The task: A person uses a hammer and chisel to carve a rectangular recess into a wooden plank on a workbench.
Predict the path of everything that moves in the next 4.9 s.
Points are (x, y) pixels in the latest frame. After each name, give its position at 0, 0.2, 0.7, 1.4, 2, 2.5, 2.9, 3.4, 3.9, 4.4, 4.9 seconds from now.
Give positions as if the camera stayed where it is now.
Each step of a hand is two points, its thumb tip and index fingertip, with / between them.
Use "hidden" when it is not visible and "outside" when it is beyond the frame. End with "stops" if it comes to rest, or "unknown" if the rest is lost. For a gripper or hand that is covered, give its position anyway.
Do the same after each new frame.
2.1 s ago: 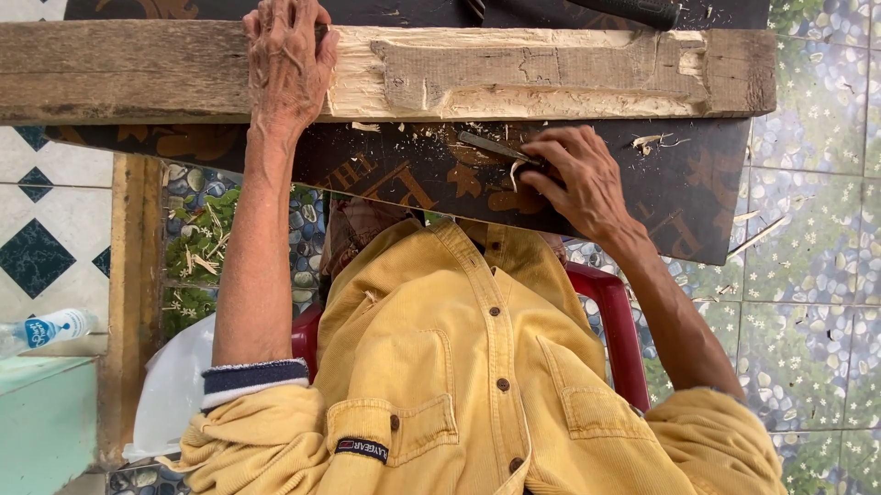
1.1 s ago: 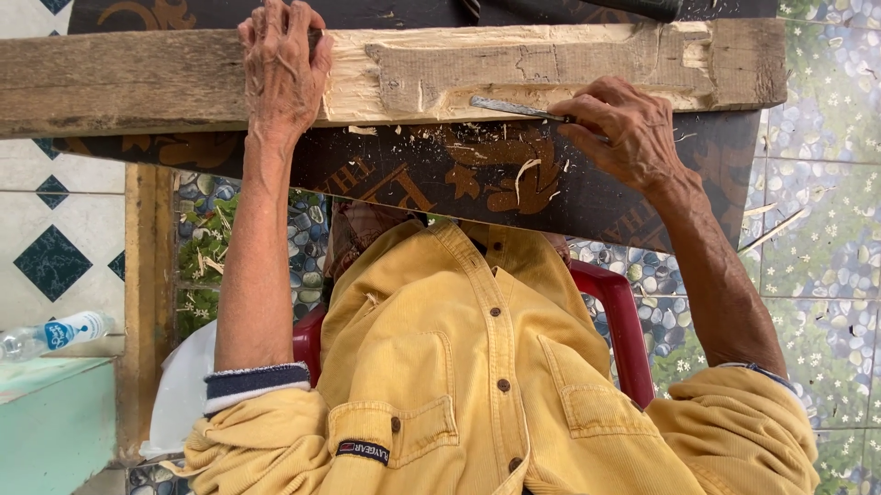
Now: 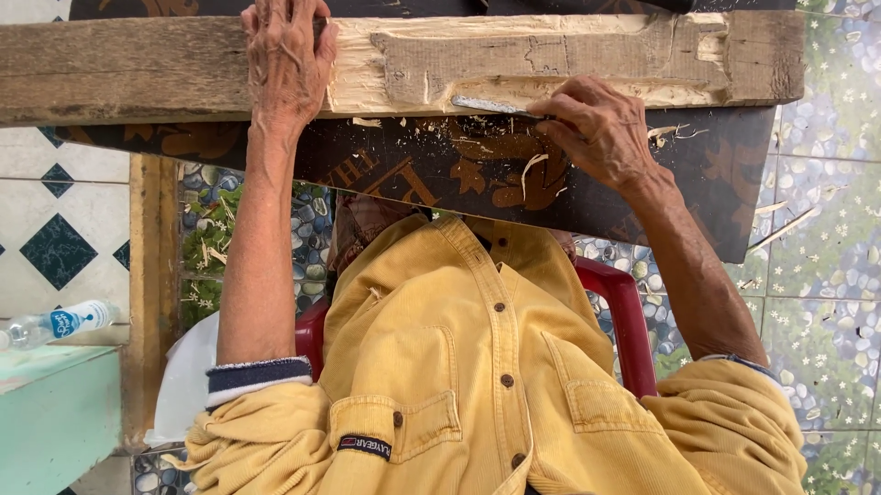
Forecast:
chisel with wooden handle: (540, 115) (548, 117) (530, 132) (520, 164) (524, 141) (533, 134) (527, 145) (545, 125) (549, 125) (548, 117) (549, 142)
left hand: (330, 24)/(318, 20) (330, 22)/(318, 21) (330, 20)/(318, 20) (330, 23)/(317, 23) (333, 20)/(319, 21) (331, 23)/(320, 22) (329, 22)/(318, 22) (331, 21)/(320, 22) (330, 24)/(321, 14) (333, 22)/outside (333, 20)/(318, 20)
right hand: (542, 121)/(535, 104) (546, 124)/(540, 107) (529, 138)/(529, 125) (527, 160)/(521, 148) (531, 147)/(527, 135) (535, 144)/(531, 131) (530, 154)/(526, 141) (545, 134)/(546, 119) (544, 132)/(547, 117) (545, 121)/(549, 113) (557, 164)/(545, 128)

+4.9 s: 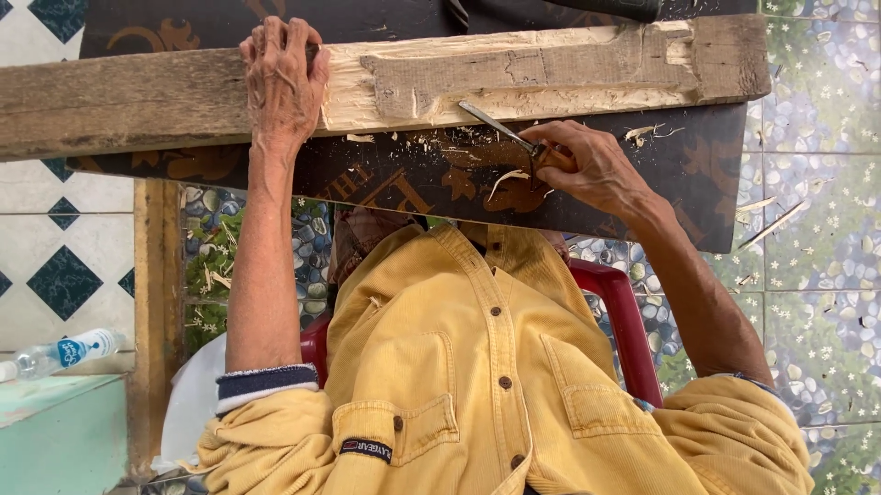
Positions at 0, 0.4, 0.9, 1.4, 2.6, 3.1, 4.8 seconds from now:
chisel with wooden handle: (531, 147) (553, 128) (477, 29) (421, 85) (443, 92) (462, 65) (460, 41)
claw hammer with black grip: (571, 3) (571, 3) (571, 3) outside (620, 152) (649, 106) (631, 6)
left hand: (323, 47)/(310, 47) (321, 57)/(312, 45) (498, 38)/outside (413, 89)/(411, 49) (451, 90)/(437, 66) (480, 73)/(463, 36) (480, 43)/(465, 12)
right hand: (541, 167)/(526, 135) (575, 138)/(579, 112) (525, 17)/outside (547, 4)/outside (612, 164)/(624, 158) (634, 133)/(633, 150) (591, 20)/outside

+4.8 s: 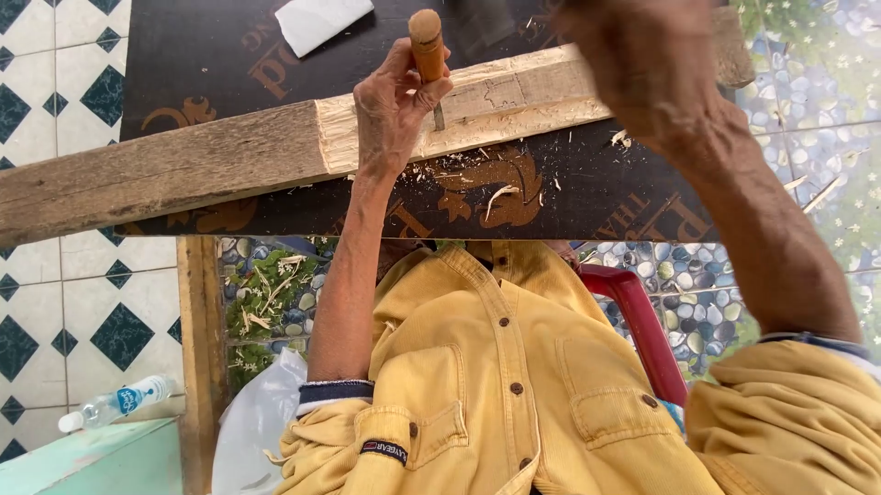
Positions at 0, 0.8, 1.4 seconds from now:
claw hammer with black grip: (564, 28) (562, 108) (567, 113)
left hand: (452, 75)/(434, 50) (453, 56)/(436, 29) (435, 34)/(420, 19)
right hand: (543, 41)/(528, 18) (545, 109)/(551, 79) (542, 111)/(549, 78)

